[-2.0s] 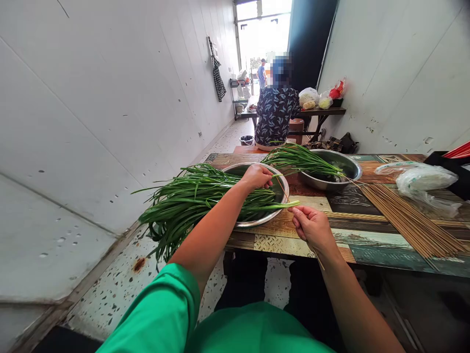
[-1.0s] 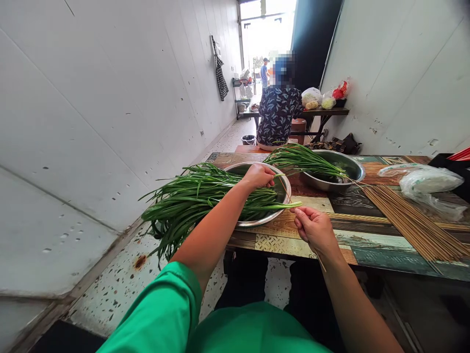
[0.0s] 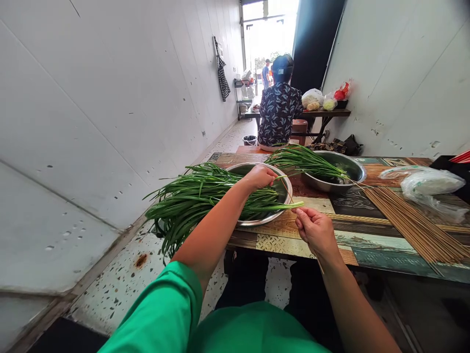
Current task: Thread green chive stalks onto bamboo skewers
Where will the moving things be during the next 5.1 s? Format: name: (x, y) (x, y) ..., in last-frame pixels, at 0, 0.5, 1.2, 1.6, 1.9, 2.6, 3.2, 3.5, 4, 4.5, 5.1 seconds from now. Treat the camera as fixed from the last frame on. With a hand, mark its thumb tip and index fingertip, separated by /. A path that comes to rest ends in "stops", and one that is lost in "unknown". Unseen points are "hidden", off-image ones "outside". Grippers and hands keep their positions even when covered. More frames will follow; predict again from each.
bamboo skewer with threaded chives: (297, 210) (297, 200) (296, 213) stops
green chive stalk: (261, 180) (273, 197) hidden hidden hidden hidden hidden hidden hidden hidden hidden
left hand: (273, 180)/(279, 182) (283, 191)/(289, 194) (268, 194)/(269, 190) (274, 179)/(277, 182) (275, 178)/(279, 182) (276, 178)/(279, 182) (276, 178)/(280, 180) (276, 180)/(282, 181) (273, 185)/(276, 188) (270, 184)/(272, 184) (278, 179)/(279, 181)
right hand: (295, 208)/(293, 213) (293, 198)/(290, 202) (294, 212)/(292, 216) (295, 209)/(293, 213) (295, 210)/(292, 213) (294, 210)/(293, 213) (294, 210)/(293, 214) (294, 210)/(293, 214) (295, 208)/(291, 210) (294, 212)/(292, 215) (294, 210)/(292, 214)

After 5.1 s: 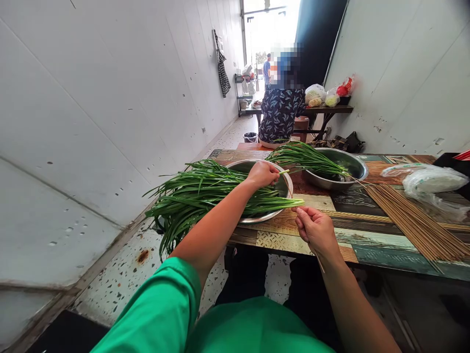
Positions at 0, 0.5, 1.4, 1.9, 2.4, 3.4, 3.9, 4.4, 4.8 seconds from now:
green chive stalk: (264, 177) (263, 178) (264, 178) (273, 193) hidden hidden hidden hidden hidden
left hand: (279, 177)/(280, 178) (279, 176)/(280, 178) (278, 179)/(282, 179) (286, 190)/(289, 192) (266, 192)/(268, 188) (277, 175)/(281, 179) (277, 176)/(281, 179) (279, 178)/(284, 180) (277, 183)/(281, 184)

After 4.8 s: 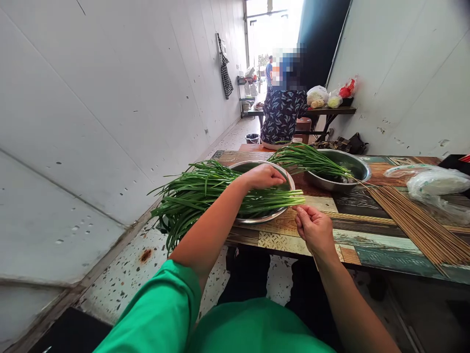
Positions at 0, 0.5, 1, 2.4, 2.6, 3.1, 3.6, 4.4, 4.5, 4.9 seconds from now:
bamboo skewer with threaded chives: (298, 207) (297, 217) (298, 216) (299, 208) (299, 208) (299, 209) (299, 209) (299, 220) (300, 220) (299, 215)
left hand: (279, 184)/(283, 185) (269, 195)/(270, 192) (271, 195)/(272, 194) (278, 178)/(282, 178) (278, 178)/(281, 178) (277, 177)/(281, 177) (276, 179)/(283, 178) (271, 195)/(270, 190) (272, 195)/(272, 191) (274, 184)/(279, 184)
right hand: (296, 207)/(293, 210) (295, 218)/(292, 222) (295, 217)/(292, 220) (297, 208)/(295, 213) (296, 208)/(294, 212) (297, 209)/(294, 213) (296, 209)/(295, 213) (298, 224)/(295, 227) (298, 222)/(295, 224) (298, 216)/(296, 220)

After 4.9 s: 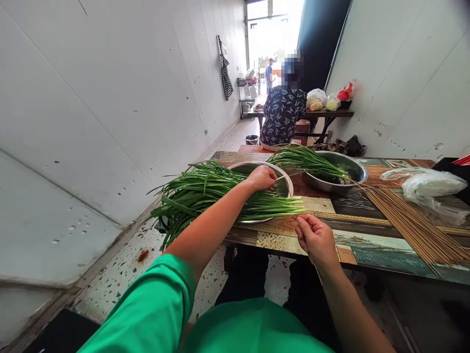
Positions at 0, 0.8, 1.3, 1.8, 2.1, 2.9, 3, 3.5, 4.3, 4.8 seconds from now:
green chive stalk: hidden hidden hidden hidden hidden (263, 187) (264, 184) (264, 180) (272, 192) hidden
left hand: (273, 185)/(278, 184) (275, 179)/(281, 179) (276, 180)/(282, 179) (270, 184)/(277, 185) (265, 193)/(266, 188) (274, 187)/(277, 188) (275, 183)/(279, 183) (278, 178)/(283, 181) (283, 190)/(289, 191) (262, 192)/(264, 189)
right hand: (296, 216)/(294, 220) (295, 212)/(294, 217) (295, 212)/(293, 216) (294, 210)/(292, 214) (295, 225)/(292, 230) (296, 219)/(294, 222) (296, 217)/(294, 221) (295, 213)/(294, 217) (296, 211)/(295, 215) (295, 218)/(294, 222)

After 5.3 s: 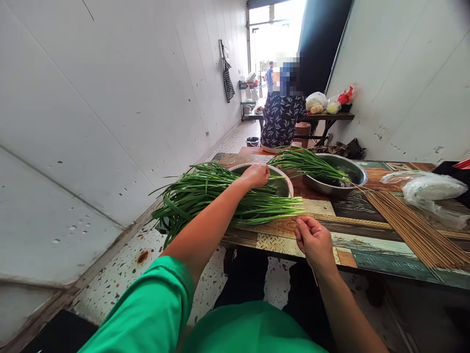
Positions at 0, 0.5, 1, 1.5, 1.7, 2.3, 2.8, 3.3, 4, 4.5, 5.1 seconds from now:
left hand: (267, 176)/(268, 179) (277, 179)/(279, 181) (278, 180)/(282, 184) (277, 179)/(282, 181) (278, 181)/(283, 181) (275, 186)/(281, 184) (272, 180)/(274, 181) (279, 178)/(282, 180) (268, 181)/(272, 180) (269, 182)/(272, 184) (278, 172)/(278, 177)

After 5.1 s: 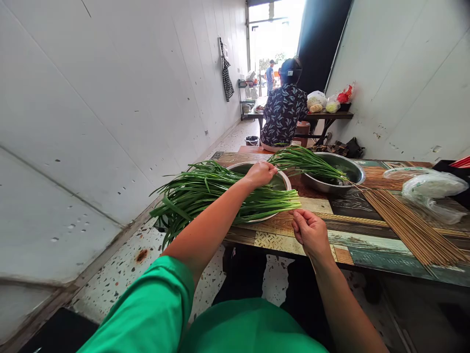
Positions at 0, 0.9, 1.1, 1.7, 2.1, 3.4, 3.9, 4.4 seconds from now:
green chive stalk: hidden hidden hidden hidden hidden (264, 178) (263, 178) (272, 190)
left hand: (277, 170)/(276, 176) (277, 177)/(281, 177) (278, 180)/(283, 179) (265, 189)/(267, 185) (264, 189)/(266, 187) (276, 176)/(282, 177) (276, 178)/(282, 178) (279, 188)/(286, 190)

